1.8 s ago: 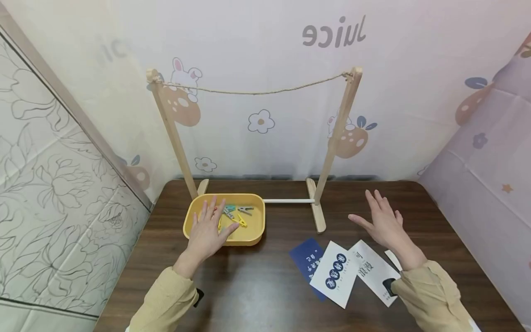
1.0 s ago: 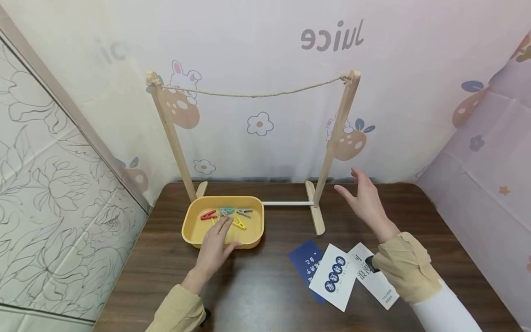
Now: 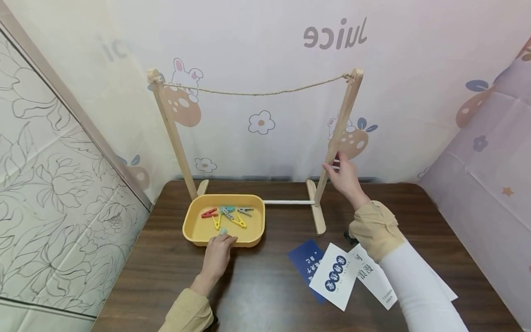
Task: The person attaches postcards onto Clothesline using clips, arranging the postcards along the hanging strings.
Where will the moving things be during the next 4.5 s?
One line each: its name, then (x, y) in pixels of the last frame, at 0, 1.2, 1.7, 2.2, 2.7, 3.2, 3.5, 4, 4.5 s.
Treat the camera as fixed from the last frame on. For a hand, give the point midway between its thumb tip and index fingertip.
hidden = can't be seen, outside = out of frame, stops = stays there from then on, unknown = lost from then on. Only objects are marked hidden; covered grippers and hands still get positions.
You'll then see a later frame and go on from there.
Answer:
wooden clothesline stand with twine: (337, 140) (337, 138) (345, 138) (359, 138) (371, 138) (380, 138) stops
yellow plastic tray of clips: (224, 220) (225, 219) (231, 219) (242, 218) (252, 218) (259, 217) stops
left hand: (241, 242) (240, 240) (246, 239) (257, 239) (269, 238) (275, 238) stops
right hand: (336, 157) (336, 157) (344, 157) (356, 157) (366, 157) (375, 158) (376, 158) stops

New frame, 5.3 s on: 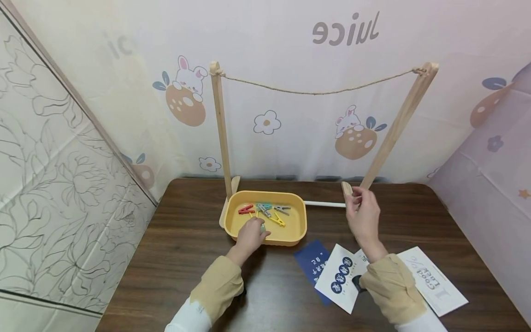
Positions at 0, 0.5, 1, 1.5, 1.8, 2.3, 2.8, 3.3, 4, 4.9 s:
right hand: (360, 192) (328, 216) (317, 227) (313, 232) stops

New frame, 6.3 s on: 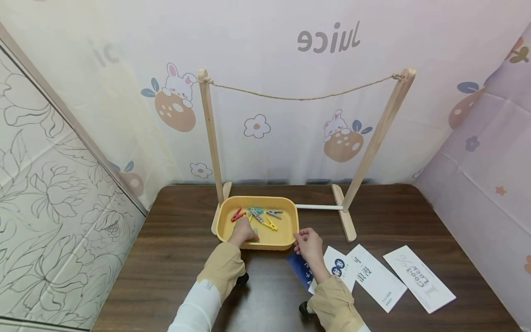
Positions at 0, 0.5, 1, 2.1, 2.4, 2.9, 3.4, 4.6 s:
teal clothes clip: (255, 232) (254, 233) (255, 234) (256, 231) (257, 232) (257, 237) (254, 240) (256, 244)
left hand: (263, 236) (263, 236) (265, 235) (266, 231) (266, 234) (265, 239) (264, 242) (265, 247)
right hand: (305, 235) (305, 235) (305, 235) (312, 237) (324, 246) (346, 263) (365, 273) (360, 282)

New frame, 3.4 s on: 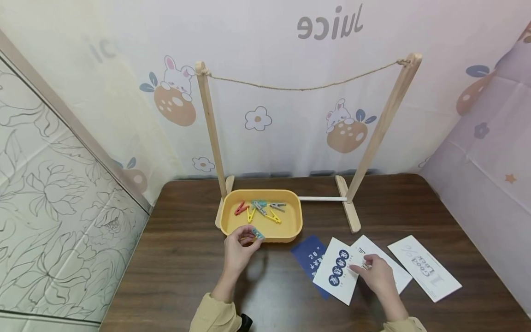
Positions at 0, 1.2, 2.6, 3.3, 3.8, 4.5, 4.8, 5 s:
teal clothes clip: (257, 234) (259, 238) (258, 240) (257, 238) (254, 232) (248, 213) (242, 202) (239, 194)
white postcard with four navy circles: (338, 270) (337, 272) (343, 274) (340, 275) (321, 261) (292, 232) (279, 221) (273, 214)
left hand: (267, 236) (268, 241) (267, 242) (267, 240) (264, 235) (259, 215) (252, 204) (249, 196)
right hand: (369, 265) (364, 274) (372, 273) (369, 271) (348, 255) (322, 228) (310, 217) (305, 210)

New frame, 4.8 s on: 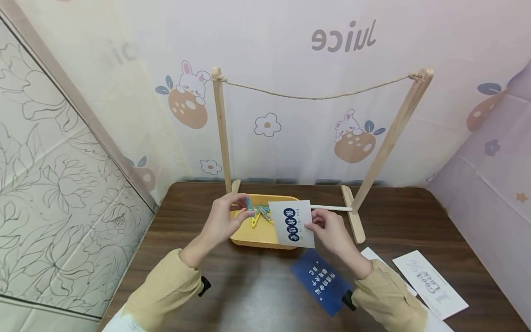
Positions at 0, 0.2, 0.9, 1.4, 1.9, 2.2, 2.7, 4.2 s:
teal clothes clip: (250, 205) (247, 197) (244, 166) (240, 145) (237, 123) (237, 111) (237, 89) (232, 70)
white postcard with four navy circles: (292, 223) (287, 216) (274, 190) (265, 172) (258, 156) (253, 147) (246, 131) (240, 116)
left hand: (260, 207) (257, 199) (255, 167) (250, 144) (248, 120) (247, 106) (246, 83) (237, 58)
right hand: (316, 224) (311, 216) (299, 190) (288, 172) (280, 156) (276, 148) (268, 134) (262, 117)

